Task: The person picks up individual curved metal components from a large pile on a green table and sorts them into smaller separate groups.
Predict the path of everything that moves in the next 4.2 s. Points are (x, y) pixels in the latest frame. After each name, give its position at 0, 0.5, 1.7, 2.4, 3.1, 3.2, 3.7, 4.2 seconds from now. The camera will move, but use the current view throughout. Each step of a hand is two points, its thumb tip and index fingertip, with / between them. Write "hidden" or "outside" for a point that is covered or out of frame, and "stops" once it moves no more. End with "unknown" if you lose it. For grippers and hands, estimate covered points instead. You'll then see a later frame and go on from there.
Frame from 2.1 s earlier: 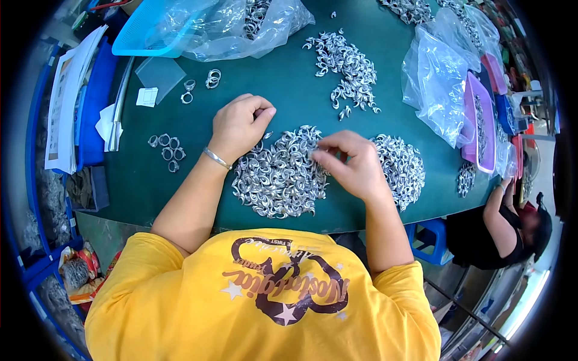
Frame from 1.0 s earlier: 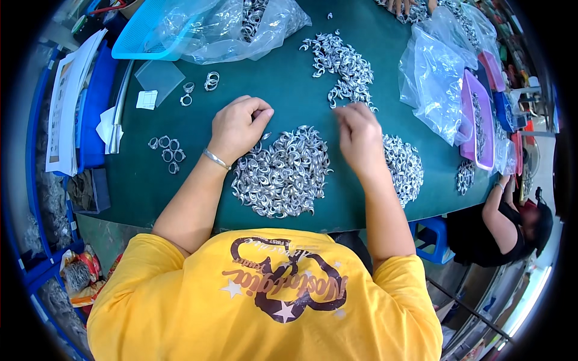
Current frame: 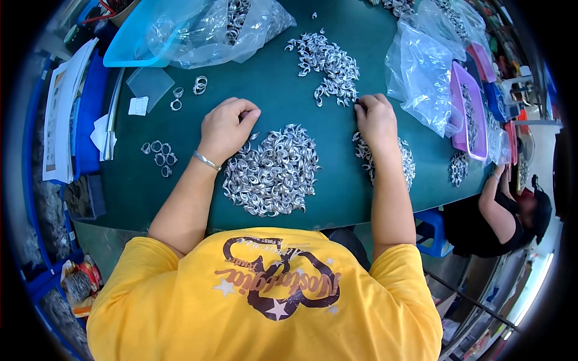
right hand: (360, 106)/(361, 101) (356, 118)/(354, 114) (316, 117)/(306, 111) (340, 120)/(336, 116) (352, 115)/(350, 109) (340, 121)/(337, 116) (338, 125)/(340, 122) (329, 130)/(326, 124)

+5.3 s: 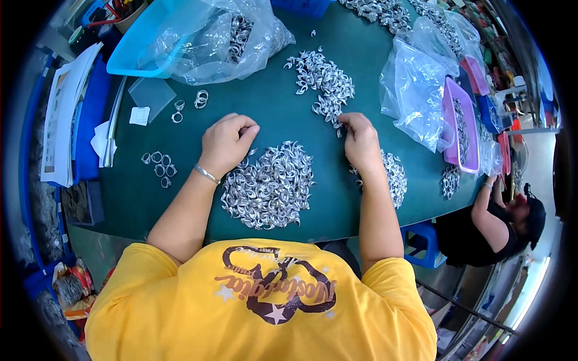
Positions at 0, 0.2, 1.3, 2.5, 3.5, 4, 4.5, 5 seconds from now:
curved silver metal piece: hidden hidden hidden hidden (327, 139) (324, 138) (320, 138) (315, 138)
right hand: (353, 128)/(342, 114) (356, 128)/(353, 122) (315, 139)/(316, 134) (340, 142)/(340, 137) (340, 139)/(326, 131) (331, 139)/(330, 133) (326, 136)/(326, 134) (331, 131)/(331, 130)

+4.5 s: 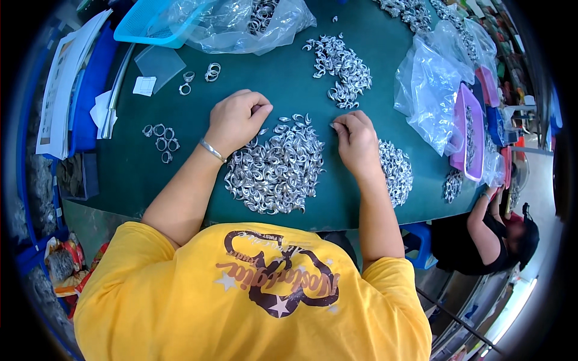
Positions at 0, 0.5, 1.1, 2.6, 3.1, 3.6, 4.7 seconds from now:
right hand: (338, 124)/(339, 122) (345, 120)/(345, 118) (336, 123)/(337, 120) (338, 132)/(341, 127) (347, 120)/(334, 109) (339, 130)/(339, 125) (333, 135)/(333, 131)

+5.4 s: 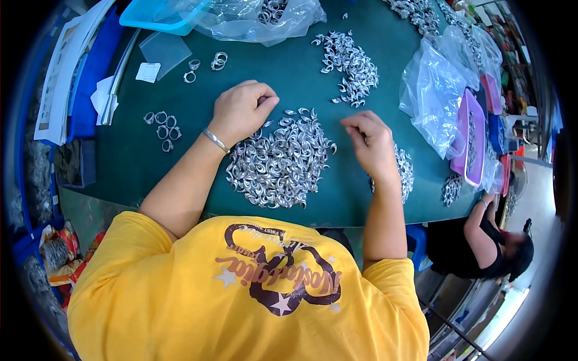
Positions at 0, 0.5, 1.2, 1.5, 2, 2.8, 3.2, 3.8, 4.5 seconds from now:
right hand: (348, 129)/(346, 123) (344, 148)/(344, 141) (340, 113)/(341, 108) (344, 111)/(345, 108) (344, 110)/(345, 106) (362, 115)/(354, 104) (349, 117)/(348, 114) (348, 129)/(350, 128) (354, 110)/(355, 107)

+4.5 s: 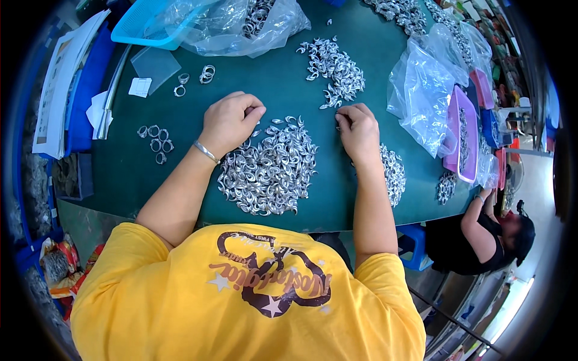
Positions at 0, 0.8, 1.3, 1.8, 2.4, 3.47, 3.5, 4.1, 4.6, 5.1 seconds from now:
curved silver metal piece: (338, 113) (338, 132) hidden hidden hidden hidden hidden hidden hidden hidden
curved silver metal piece: (323, 106) (323, 106) (323, 106) (323, 106) (321, 131) hidden hidden hidden hidden hidden
curved silver metal piece: hidden hidden hidden hidden hidden (330, 120) (330, 120) (328, 130) (333, 132) hidden
right hand: (340, 115)/(341, 112) (344, 135)/(343, 132) (348, 137)/(347, 134) (345, 120)/(333, 106) (328, 132)/(326, 128) (350, 114)/(341, 103) (351, 115)/(342, 104) (334, 127)/(331, 125) (334, 137)/(339, 135) (332, 118)/(331, 115)

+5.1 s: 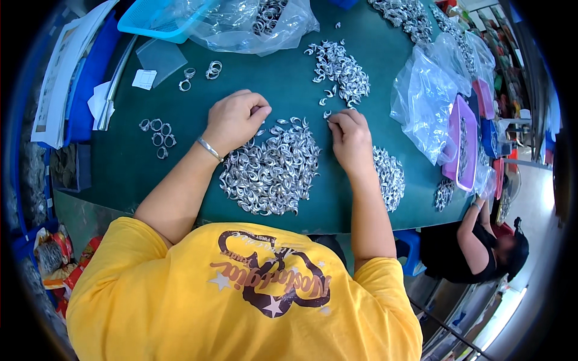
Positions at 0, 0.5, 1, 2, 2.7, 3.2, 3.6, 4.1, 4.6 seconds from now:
curved silver metal piece: hidden hidden hidden hidden (332, 115) (336, 134) stops
right hand: (335, 121)/(334, 118) (346, 123)/(343, 117) (359, 135)/(359, 134) (374, 121)/(371, 113) (340, 123)/(341, 119) (350, 140)/(349, 136) (349, 268)/(348, 266) (346, 273)/(343, 265) (353, 265)/(360, 259)

